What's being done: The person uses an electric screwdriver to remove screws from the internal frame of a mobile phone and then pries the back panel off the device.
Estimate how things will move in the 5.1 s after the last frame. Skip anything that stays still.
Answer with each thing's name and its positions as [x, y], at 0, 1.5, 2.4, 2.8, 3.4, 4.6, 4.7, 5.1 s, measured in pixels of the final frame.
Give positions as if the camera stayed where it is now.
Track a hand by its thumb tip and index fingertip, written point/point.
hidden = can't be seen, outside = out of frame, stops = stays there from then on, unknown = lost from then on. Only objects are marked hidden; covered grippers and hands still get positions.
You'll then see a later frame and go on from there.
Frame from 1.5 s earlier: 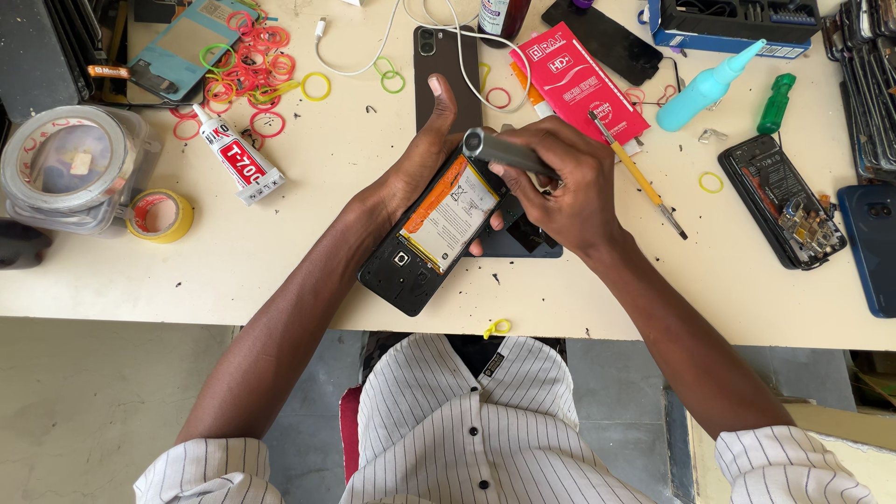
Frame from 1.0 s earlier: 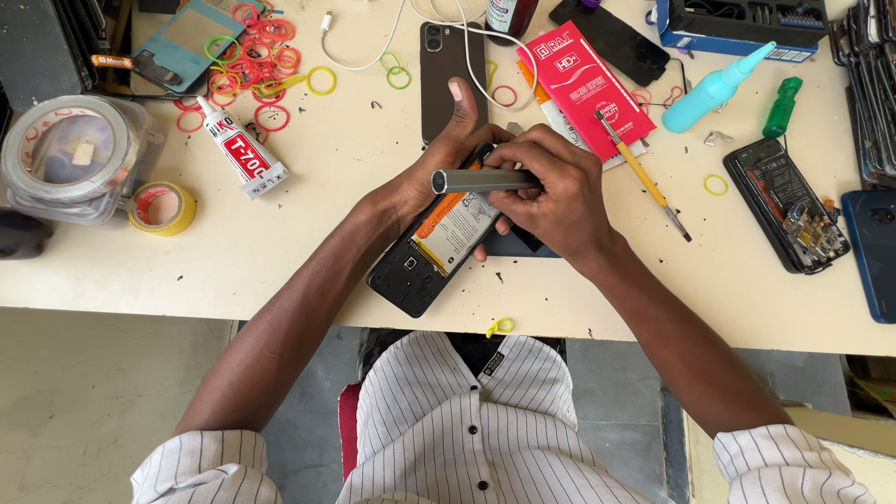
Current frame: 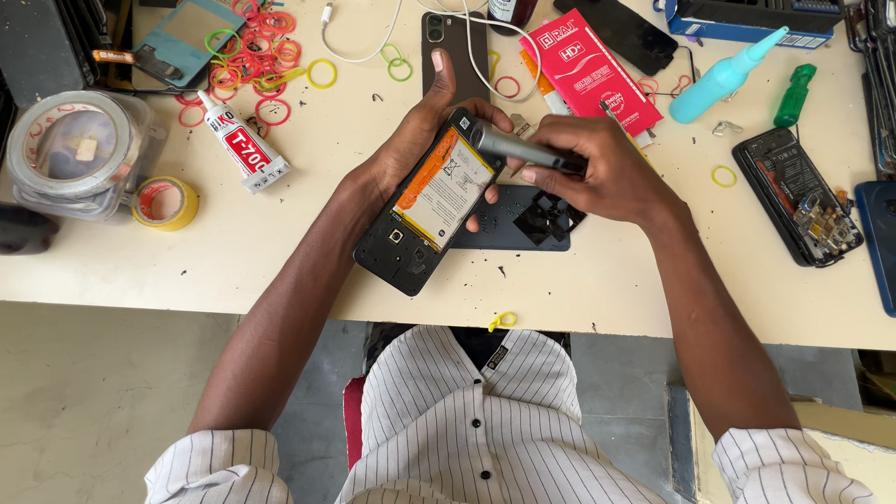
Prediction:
silver electric screwdriver: [528, 150] [631, 97] [630, 105] [629, 109] [630, 113] [569, 130] [568, 133] [548, 149]
left hand: [432, 47]/[502, 136] [455, 68]/[488, 159] [454, 63]/[487, 161] [454, 66]/[490, 155] [454, 66]/[490, 157] [457, 68]/[500, 156] [456, 68]/[501, 153] [456, 66]/[501, 141]
right hand: [520, 181]/[527, 163] [577, 118]/[610, 92] [575, 128]/[612, 99] [572, 131]/[606, 109] [573, 133]/[610, 103] [555, 143]/[568, 115] [556, 150]/[571, 122] [496, 163]/[496, 143]

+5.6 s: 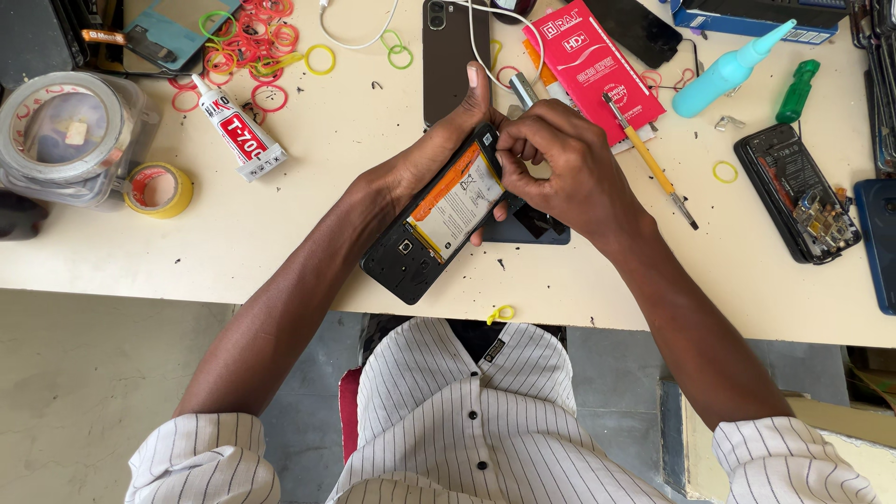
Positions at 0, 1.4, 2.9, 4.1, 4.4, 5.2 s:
black phone with cracked screen and exposed battery: [438, 213] [434, 178] [477, 178] [474, 191] [469, 185] [490, 197]
flat metal pry tool with white label: [555, 151] [555, 151] hidden [557, 174] [561, 176] [565, 156]
left hand: [468, 67]/[507, 153] [461, 53]/[489, 121] [480, 130]/[481, 122] [488, 143]/[476, 132] [480, 136]/[469, 126] [504, 152]/[503, 147]
right hand: [505, 159]/[509, 143] [521, 201]/[527, 182] [523, 173]/[513, 164] [559, 182]/[567, 174] [564, 188]/[571, 175] [565, 171]/[569, 153]

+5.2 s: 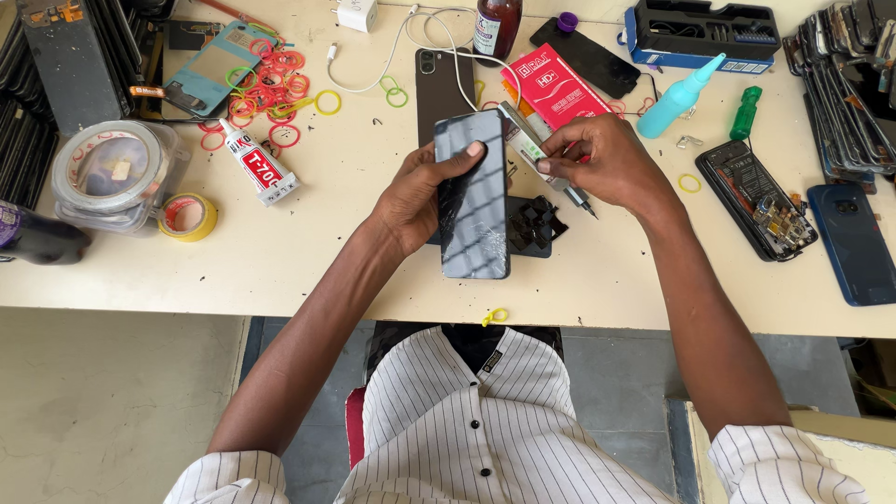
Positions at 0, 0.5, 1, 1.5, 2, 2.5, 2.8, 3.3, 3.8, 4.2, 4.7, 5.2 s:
black phone with cracked screen and exposed battery: [472, 193] [477, 202] [476, 191] [471, 195] [475, 202] [469, 210] [463, 200] [469, 216] [464, 207] stops
flat metal pry tool with white label: [533, 154] [522, 174] [522, 174] [522, 174] [522, 174] [534, 157] [541, 147] [579, 124] [581, 130] [581, 134] [574, 148] [570, 147]
left hand: [480, 152]/[481, 151] [491, 158]/[490, 157] [487, 148]/[485, 151] [483, 149]/[480, 149] [481, 157]/[480, 158] [481, 158]/[482, 158] [472, 143]/[473, 145] [497, 163]/[484, 152] [497, 166]/[485, 150] [500, 172]/[477, 163] [505, 170]/[469, 162] [508, 173]/[474, 164]
right hand: [539, 171]/[541, 157] [544, 164]/[540, 153] [730, 79]/[717, 62] [751, 65]/[744, 56] [725, 45]/[724, 35] [516, 218]/[513, 207] [530, 186]/[526, 178] [541, 130]/[534, 119] [534, 135]/[538, 120] [527, 139]/[534, 124] [517, 141]/[525, 135] [512, 143]/[524, 136]

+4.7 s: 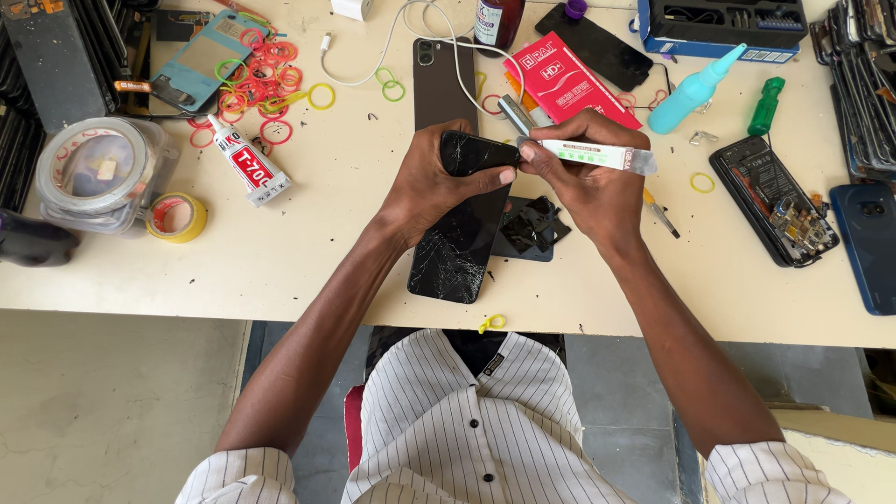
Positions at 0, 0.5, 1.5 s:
left hand: [513, 176]/[475, 167] [517, 179]/[481, 168] [528, 197]/[494, 169]

